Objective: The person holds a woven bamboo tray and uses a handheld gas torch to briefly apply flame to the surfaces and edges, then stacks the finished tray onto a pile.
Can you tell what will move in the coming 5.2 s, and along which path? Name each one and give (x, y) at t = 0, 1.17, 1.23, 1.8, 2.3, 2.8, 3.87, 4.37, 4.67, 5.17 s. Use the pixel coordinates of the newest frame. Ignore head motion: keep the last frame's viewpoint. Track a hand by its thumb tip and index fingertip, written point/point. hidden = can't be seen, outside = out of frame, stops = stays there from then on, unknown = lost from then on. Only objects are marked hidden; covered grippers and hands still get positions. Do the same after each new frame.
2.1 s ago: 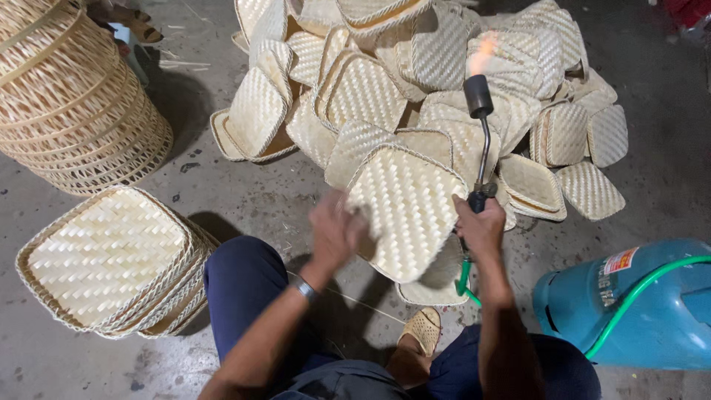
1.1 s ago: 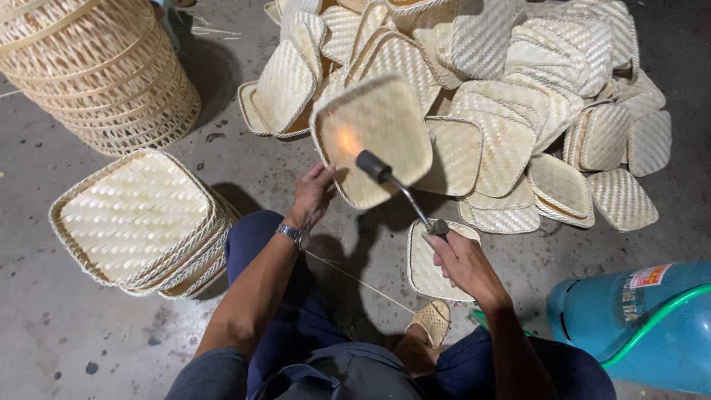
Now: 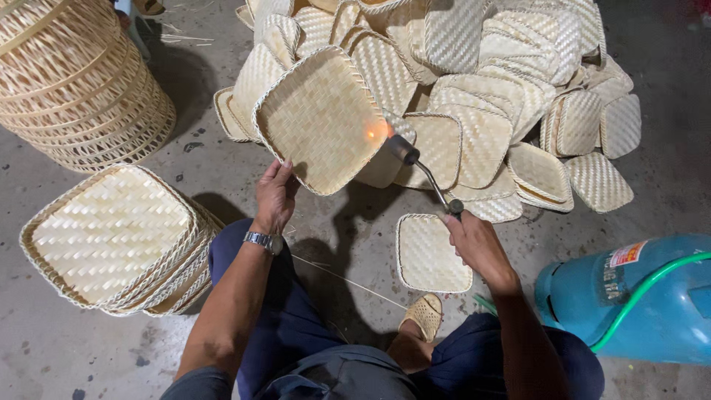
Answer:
handheld gas torch with green hose: (431, 180) (397, 179) (411, 171) (394, 170) (487, 150) (457, 149) (487, 147) (523, 162) (534, 165) (509, 166)
square woven bamboo tray: (321, 120) (377, 169) (376, 166) (372, 167) (177, 124) (112, 221) (101, 238) stops
square woven bamboo tray: (433, 253) (433, 253) (433, 253) (433, 253) (433, 253) (433, 253) (433, 253) (429, 252) (421, 254) (410, 244)
left hand: (287, 162)/(291, 156) (316, 172)/(326, 170) (315, 171)/(324, 169) (316, 170)/(324, 165) (93, 165)/(106, 167) (19, 266)/(31, 265) (250, 225)/(246, 210) (396, 265)/(383, 251) (398, 269)/(384, 262) (378, 244)/(386, 250)
right hand: (446, 215)/(456, 236) (424, 212)/(433, 233) (430, 211)/(438, 233) (418, 211)/(419, 225) (497, 195)/(496, 219) (473, 188)/(476, 203) (493, 197)/(500, 218) (528, 210)/(519, 232) (536, 214)/(524, 234) (517, 217)/(507, 236)

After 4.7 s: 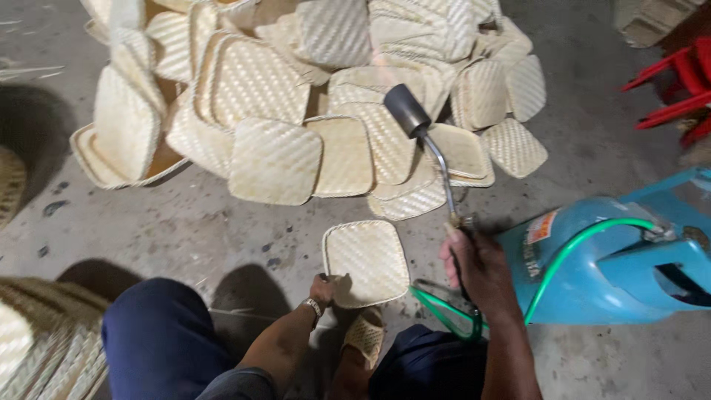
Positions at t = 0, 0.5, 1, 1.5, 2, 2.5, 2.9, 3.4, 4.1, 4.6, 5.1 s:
handheld gas torch with green hose: (444, 178) (420, 182) (355, 210) (291, 213) (353, 205) (342, 203) (357, 205) (364, 206) (360, 197) (345, 228) (316, 228)
square woven bamboo tray: (366, 263) (352, 258) (278, 204) (268, 206) (262, 201) (268, 202) (255, 200) (257, 196) (239, 175) (192, 153) (212, 168)
left hand: (345, 285)/(330, 280) (318, 266)/(328, 270) (231, 233)/(235, 225) (225, 234)/(224, 223) (216, 232)/(220, 218) (219, 232)/(223, 219) (206, 230)/(208, 212) (203, 226)/(207, 212) (188, 214)/(195, 203) (163, 212)/(167, 202) (199, 228)/(203, 219)
right hand: (455, 232)/(447, 254) (437, 237)/(433, 257) (374, 252)/(378, 258) (322, 258)/(332, 263) (367, 247)/(372, 254) (356, 247)/(360, 254) (371, 247)/(376, 258) (381, 250)/(388, 262) (384, 239)/(397, 249) (375, 275)/(387, 287) (340, 275)/(353, 286)

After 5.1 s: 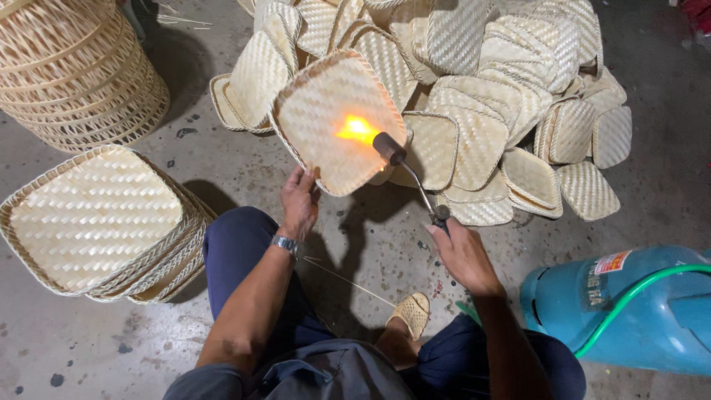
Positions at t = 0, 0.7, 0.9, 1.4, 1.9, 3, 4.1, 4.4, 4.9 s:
handheld gas torch with green hose: (420, 188) (473, 175) (501, 162) (490, 154) (396, 201) (470, 147) (474, 167) (447, 141) (503, 114)
square woven bamboo tray: (338, 122) (387, 164) (402, 159) (383, 167) (336, 99) (327, 98) (331, 124) (357, 150) (390, 190)
left hand: (310, 170)/(313, 164) (378, 216)/(370, 203) (369, 220)/(368, 203) (325, 171)/(329, 167) (301, 148)/(295, 144) (282, 140)/(283, 135) (271, 129)/(273, 126) (302, 132)/(307, 130) (335, 147)/(342, 140)
right hand: (432, 231)/(437, 246) (423, 206)/(430, 217) (448, 205)/(457, 211) (471, 201)/(466, 210) (415, 239)/(428, 249) (484, 193)/(501, 210) (494, 207)/(502, 230) (467, 184)/(479, 207) (482, 172)/(493, 178)

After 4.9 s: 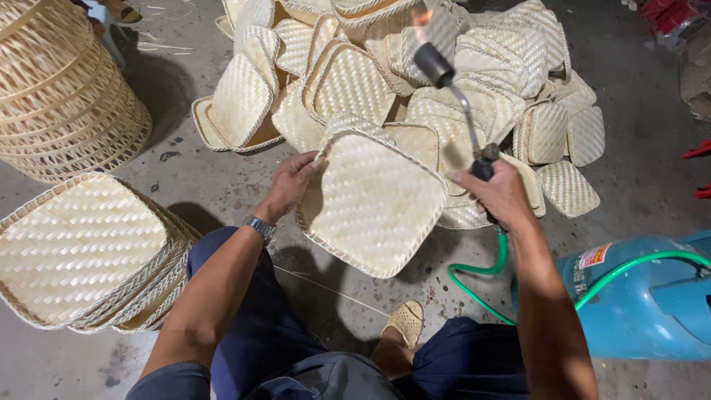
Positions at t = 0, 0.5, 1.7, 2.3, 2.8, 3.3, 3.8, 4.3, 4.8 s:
handheld gas torch with green hose: (470, 122) (435, 140) (405, 197) (417, 196) (402, 195) (417, 195) (421, 203) (403, 203) (420, 167)
square woven bamboo tray: (372, 201) (371, 222) (318, 182) (320, 165) (331, 156) (315, 148) (290, 133) (291, 128) (312, 146)
left hand: (315, 163)/(322, 156) (349, 166)/(344, 155) (303, 175)/(301, 180) (280, 163)/(281, 161) (277, 161)/(281, 153) (255, 159)/(263, 154) (234, 153)/(242, 144) (247, 155)/(253, 151) (260, 169)/(265, 161)
right hand: (455, 178)/(467, 183) (421, 199)/(435, 201) (424, 234)/(429, 253) (442, 235)/(443, 258) (426, 237)/(429, 252) (439, 235)/(439, 248) (442, 243)/(448, 261) (421, 245)/(428, 264) (436, 208)/(438, 224)

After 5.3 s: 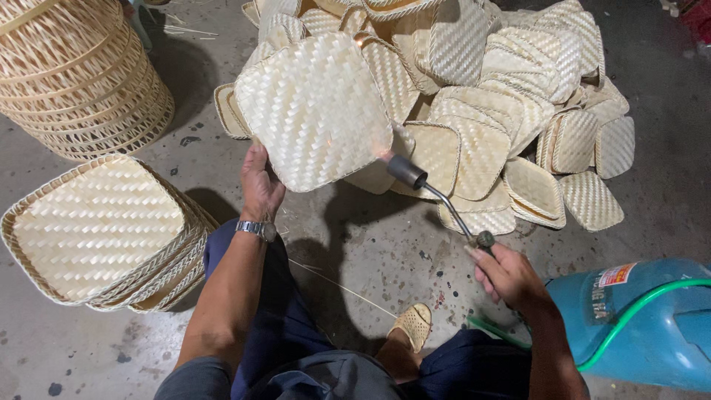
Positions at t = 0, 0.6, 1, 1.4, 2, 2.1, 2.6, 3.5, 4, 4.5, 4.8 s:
handheld gas torch with green hose: (451, 208) (403, 212) (409, 217) (453, 177) (460, 187) (478, 188) (497, 163) (442, 205) (415, 225) (413, 176) (475, 155)
square woven bamboo tray: (313, 111) (317, 119) (305, 129) (327, 146) (365, 172) (370, 191) (374, 176) (321, 117) (322, 113) (350, 140) (257, 90)
left hand: (260, 145)/(268, 135) (295, 155)/(295, 153) (292, 147)/(292, 147) (330, 183)/(329, 183) (389, 238)/(388, 224) (379, 240)/(377, 225) (312, 186)/(321, 185) (267, 149)/(273, 140) (263, 144)/(265, 138) (313, 150)/(308, 143) (277, 153)/(285, 137)
right hand: (477, 250)/(482, 272) (429, 252)/(433, 269) (434, 260)/(436, 273) (429, 222)/(428, 221) (433, 215)/(437, 216) (447, 212)/(454, 213) (481, 207)/(481, 208) (447, 252)/(453, 268) (446, 265)/(451, 280) (434, 216)/(441, 232) (480, 208)/(482, 228)

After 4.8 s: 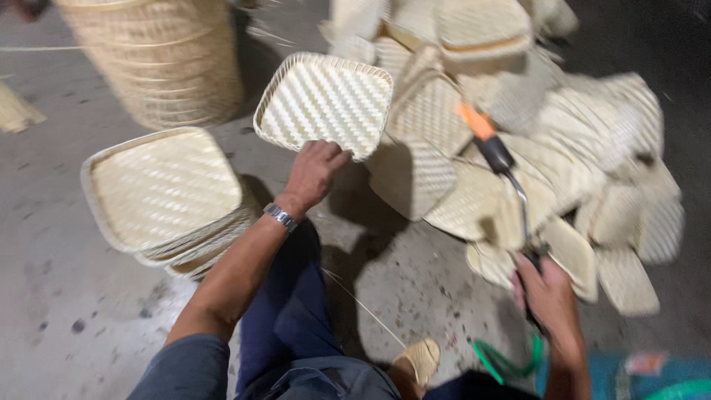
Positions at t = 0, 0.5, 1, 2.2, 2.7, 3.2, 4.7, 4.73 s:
handheld gas torch with green hose: (522, 206) (524, 214) (517, 215) (580, 248) (561, 250) (572, 249) (495, 230) (492, 233)
square woven bamboo tray: (324, 106) (178, 146) (169, 180) (141, 200) stops
square woven bamboo tray: (411, 178) (411, 178) (411, 178) (410, 184) (427, 234) (430, 261) (399, 183) (399, 182)
left hand: (336, 164)/(346, 151) (226, 189)/(233, 181) (208, 222)/(221, 204) (388, 185)/(375, 161) (407, 209)/(398, 198) (412, 262)/(396, 263) (368, 182)/(371, 176) (367, 181)/(370, 175)
right hand: (517, 258)/(516, 279) (518, 262)/(519, 279) (513, 262)/(515, 274) (565, 301)/(556, 312) (549, 303)/(546, 298) (548, 289)/(547, 284) (505, 283)/(504, 305) (505, 284)/(505, 306)

